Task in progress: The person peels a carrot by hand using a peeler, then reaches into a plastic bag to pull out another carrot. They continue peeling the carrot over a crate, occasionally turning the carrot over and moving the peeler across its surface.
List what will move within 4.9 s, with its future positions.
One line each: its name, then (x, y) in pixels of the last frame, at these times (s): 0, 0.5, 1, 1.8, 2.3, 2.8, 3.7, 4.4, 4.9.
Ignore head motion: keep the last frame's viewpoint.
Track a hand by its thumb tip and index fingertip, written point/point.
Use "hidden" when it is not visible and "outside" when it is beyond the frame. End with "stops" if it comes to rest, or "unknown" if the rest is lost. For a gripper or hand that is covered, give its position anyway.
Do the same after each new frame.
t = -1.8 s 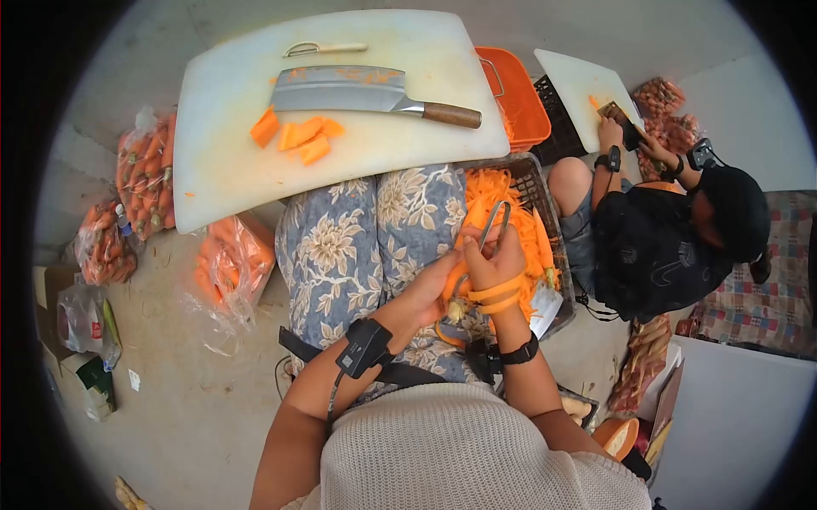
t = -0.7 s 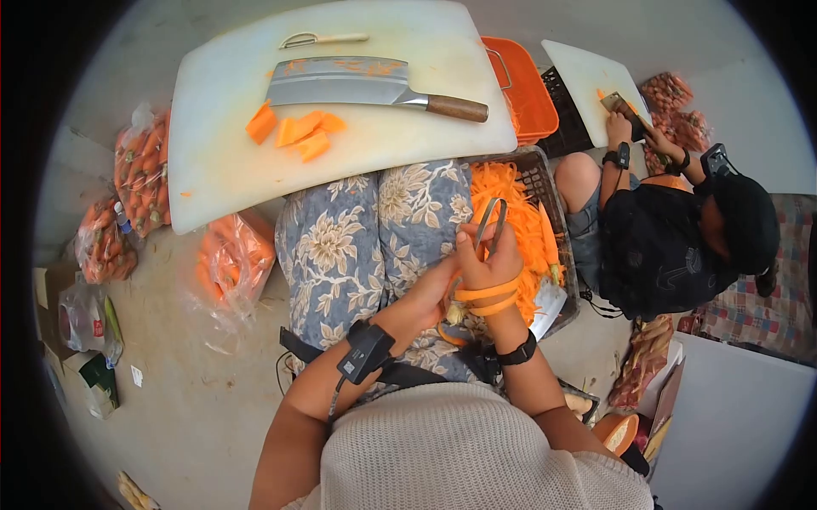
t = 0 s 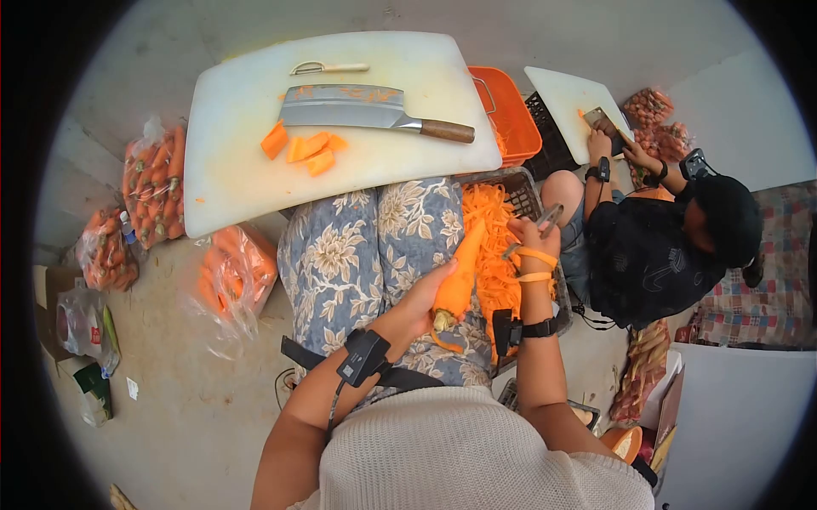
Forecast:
metal loop-handled peeler: (539, 227) (488, 246) (489, 231) (487, 249) (531, 235) (521, 250) (537, 234) (506, 260) (493, 249)
left hand: (453, 258)/(468, 285) (448, 255)/(470, 263) (452, 246)/(472, 264) (457, 256)/(474, 259) (451, 258)/(468, 275) (455, 256)/(477, 274) (453, 260)/(470, 275) (453, 257)/(473, 264) (455, 255)/(473, 260)
right hand: (522, 218)/(531, 220) (462, 247)/(481, 247) (463, 231)/(482, 238) (461, 249)/(483, 254) (517, 222)/(527, 229) (504, 238)/(512, 244) (523, 218)/(535, 228) (482, 252)/(498, 259) (471, 247)/(488, 254)

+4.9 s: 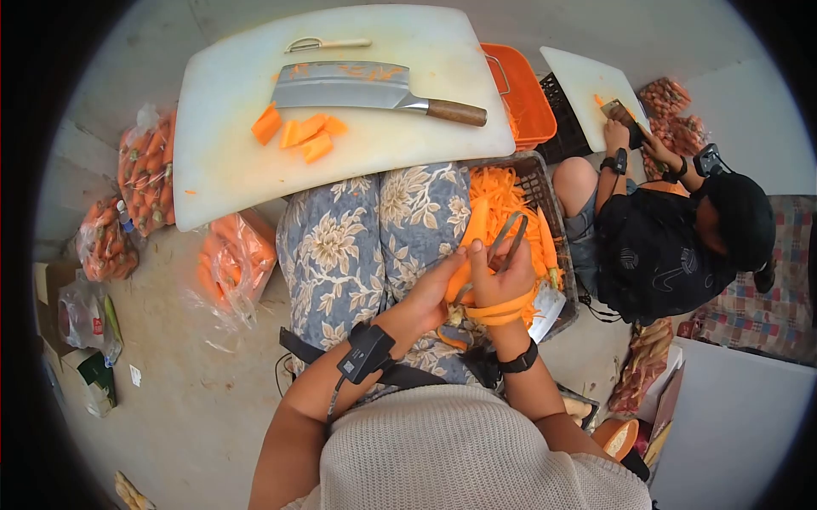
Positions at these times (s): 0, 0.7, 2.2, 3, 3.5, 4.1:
metal loop-handled peeler: (503, 246) (529, 250) (509, 259) (542, 229) (502, 253) (533, 245)
right hand: (479, 243)/(497, 251) (511, 240)/(522, 248) (485, 251)/(500, 258) (527, 217)/(540, 230) (477, 251)/(495, 257) (514, 236)/(528, 244)

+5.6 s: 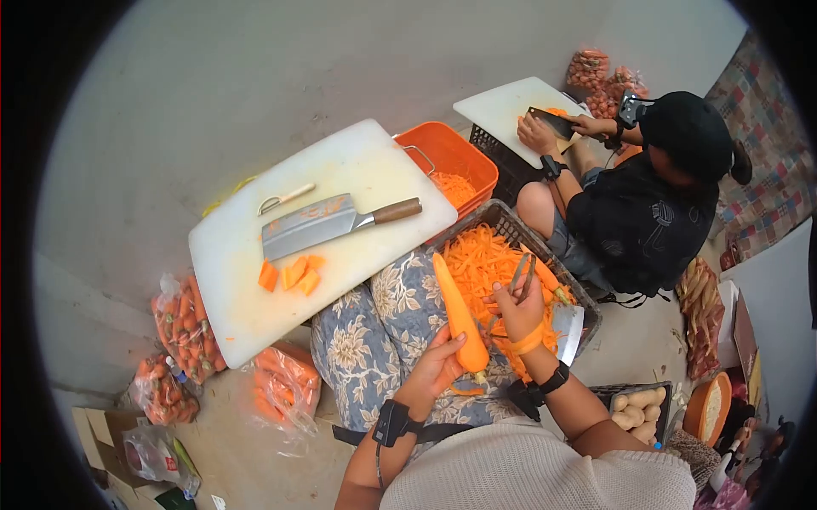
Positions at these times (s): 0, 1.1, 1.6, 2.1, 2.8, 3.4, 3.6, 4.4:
tapered peeled carrot: (460, 317) (475, 318) (532, 268) stops
metal loop-handled peeler: (521, 280) (517, 323) (561, 284) hidden hidden hidden hidden hidden
open plastic bag of carrots: (283, 388) (283, 388) (283, 388) (283, 388) (283, 388) (267, 392) (258, 391) (272, 379)
left hand: (463, 336)/(469, 319) (442, 285)/(452, 280) (386, 288)/(399, 288) (366, 298)/(383, 296) (265, 416)/(271, 408) (268, 423)/(261, 427) (259, 427)/(257, 433) (268, 387)/(259, 387)
right hand: (500, 284)/(515, 288) (507, 352)/(499, 319) (545, 296)/(555, 279) (533, 302)/(545, 290) (518, 318)/(516, 317) (528, 315)/(526, 312) (520, 311)/(521, 314) (558, 323)/(554, 319)

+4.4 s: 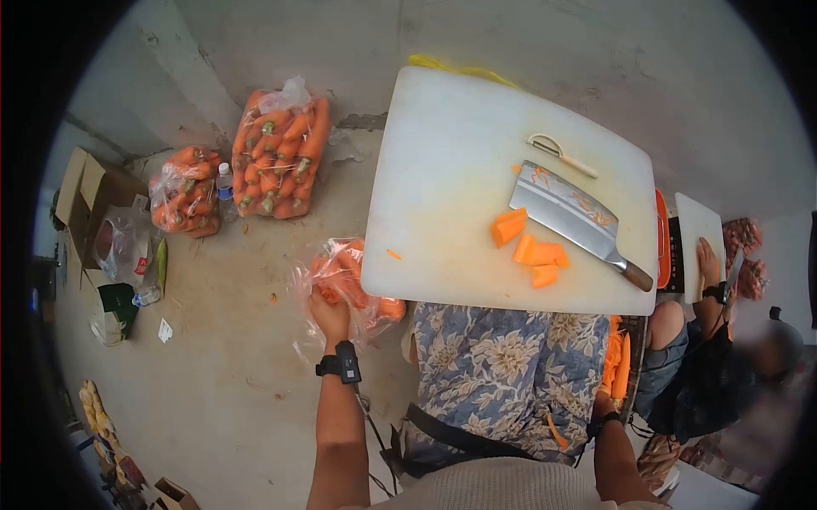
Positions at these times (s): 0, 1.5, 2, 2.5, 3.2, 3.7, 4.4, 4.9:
thick carrot with stem stub: hidden (353, 344) (344, 445) (607, 434) (603, 397) (602, 390) stops
metal loop-handled peeler: hidden hidden hidden hidden (654, 400) (645, 386) (635, 384) (631, 378)
open plastic bag of carrots: (349, 283) (354, 301) stops
left hand: (339, 291)/(327, 282) (374, 363)/(360, 355) (346, 501)/(308, 457) (581, 466)/(595, 424) (606, 383)/(605, 400) (606, 374)/(612, 389) (613, 374)/(621, 373) (611, 374)/(617, 372)
right hand: (593, 409)/(592, 403) (579, 387)/(578, 382) (582, 384)/(585, 378) (623, 407)/(626, 396) (645, 399)/(645, 404) (634, 382)/(641, 387) (621, 380)/(633, 381) (619, 375)/(629, 371)

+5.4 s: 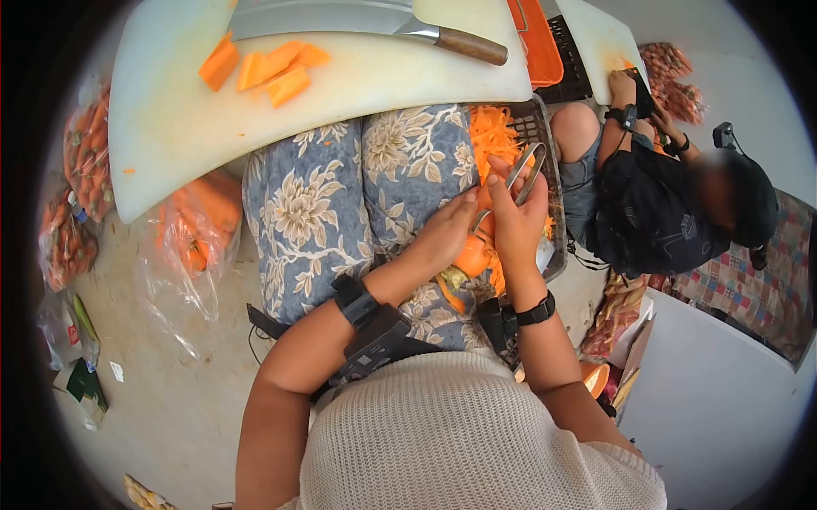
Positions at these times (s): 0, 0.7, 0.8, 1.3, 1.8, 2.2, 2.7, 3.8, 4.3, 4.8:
metal loop-handled peeler: (514, 180) (507, 158) (510, 155) (514, 153) (503, 157) (490, 222) (549, 190) (524, 182) (517, 160) (516, 149)
left hand: (472, 194)/(485, 191) (475, 199)/(486, 198) (477, 200)/(488, 200) (479, 205)/(485, 202) (480, 210)/(481, 203) (479, 205)/(485, 202) (481, 203)/(494, 200) (479, 197)/(492, 199) (475, 195)/(489, 207) (479, 195)/(489, 208)
right hand: (495, 180)/(513, 168) (495, 156)/(502, 154) (497, 153)/(504, 154) (502, 148)/(498, 152) (494, 152)/(492, 163) (486, 191)/(484, 197) (547, 181)/(548, 183) (501, 190)/(521, 170) (504, 164)/(514, 150) (507, 147)/(510, 141)

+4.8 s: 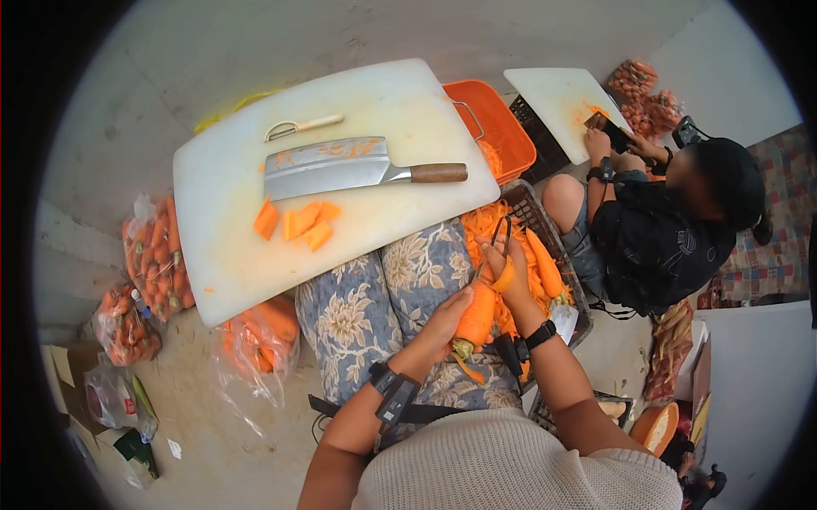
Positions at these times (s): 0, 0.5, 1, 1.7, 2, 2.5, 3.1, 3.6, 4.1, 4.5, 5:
metal loop-handled peeler: (497, 242) (501, 239) (503, 246) (541, 266) (521, 287) (491, 272) (497, 248) (496, 241) (516, 258) (533, 274) (487, 283)
right hand: (488, 244)/(492, 237) (493, 234)/(493, 236) (497, 240)/(495, 244) (549, 251)/(542, 258) (497, 293)/(506, 291) (474, 286)/(488, 283) (487, 252)/(496, 258) (493, 238)/(489, 251) (496, 264)/(494, 269) (523, 272)/(524, 279) (462, 301)/(482, 296)

